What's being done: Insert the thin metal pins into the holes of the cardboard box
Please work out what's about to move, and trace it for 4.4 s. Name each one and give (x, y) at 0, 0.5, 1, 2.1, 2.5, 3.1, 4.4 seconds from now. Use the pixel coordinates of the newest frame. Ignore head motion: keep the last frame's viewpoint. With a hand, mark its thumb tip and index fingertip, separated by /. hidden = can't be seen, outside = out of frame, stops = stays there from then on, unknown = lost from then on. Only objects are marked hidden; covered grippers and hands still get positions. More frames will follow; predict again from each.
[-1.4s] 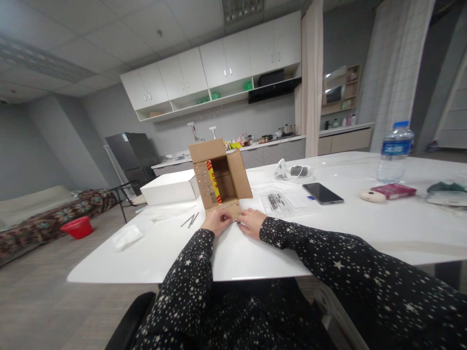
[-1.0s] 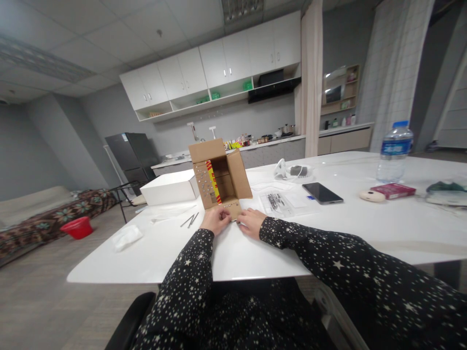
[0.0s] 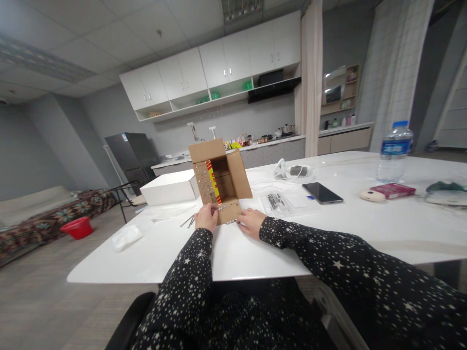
thin metal pin: hidden (217, 209) (217, 207) (227, 216) (232, 223) stops
left hand: (216, 211)/(217, 210) (218, 211)/(217, 210) (216, 207)/(214, 208) (228, 216)/(227, 216) (229, 220)/(229, 219) (220, 212)/(220, 210) (218, 211)/(218, 209)

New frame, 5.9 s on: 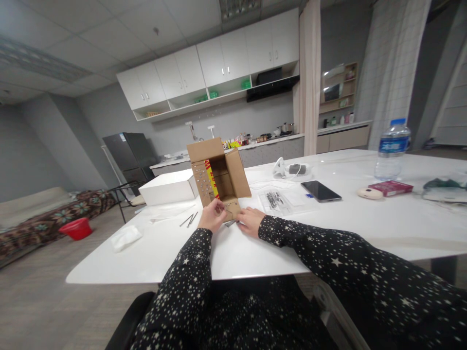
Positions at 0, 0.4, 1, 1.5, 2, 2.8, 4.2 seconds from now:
thin metal pin: (223, 209) (227, 218) (230, 221) stops

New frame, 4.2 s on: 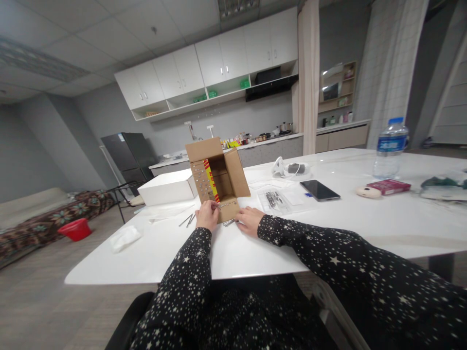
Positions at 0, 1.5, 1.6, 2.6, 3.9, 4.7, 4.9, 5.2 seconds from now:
thin metal pin: hidden (216, 204) (216, 204) (215, 203) (228, 220) stops
left hand: (216, 209)/(217, 206) (217, 206)/(219, 206) (217, 206)/(218, 205) (218, 205)/(217, 204) (225, 214)/(227, 214) (221, 210)/(221, 207) stops

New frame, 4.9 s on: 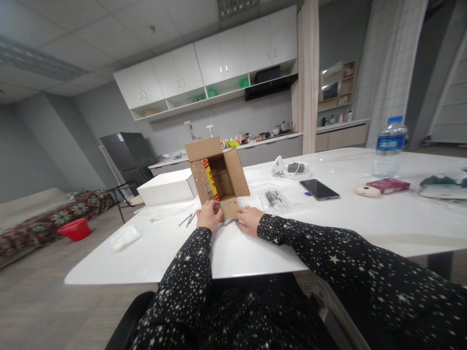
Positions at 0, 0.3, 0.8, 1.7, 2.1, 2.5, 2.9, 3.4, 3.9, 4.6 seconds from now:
thin metal pin: hidden hidden hidden (217, 203) (218, 203) (215, 201) (218, 204) (226, 214) (230, 219) (229, 221)
left hand: (220, 209)/(220, 206) (220, 208)/(220, 206) (219, 207)/(220, 206) (219, 204)/(217, 204) (220, 205)/(220, 204) (217, 202)/(217, 201) (220, 204)/(220, 204) (226, 212)/(225, 211) stops

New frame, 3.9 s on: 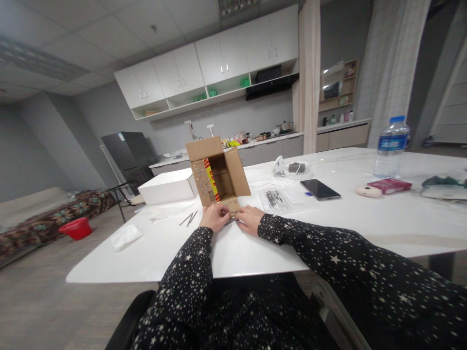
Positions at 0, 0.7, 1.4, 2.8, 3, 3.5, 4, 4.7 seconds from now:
left hand: (229, 214)/(229, 214) (225, 211)/(226, 212) (223, 207)/(224, 204) (221, 204)/(222, 204) stops

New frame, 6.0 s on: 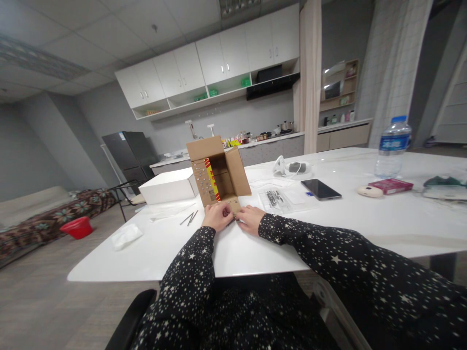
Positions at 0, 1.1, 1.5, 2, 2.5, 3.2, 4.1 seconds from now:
left hand: (231, 214)/(229, 215) (228, 208)/(227, 203) (226, 204)/(226, 202) (226, 204)/(226, 204) (224, 203)/(225, 203) (226, 204)/(226, 203) (225, 201)/(227, 198)

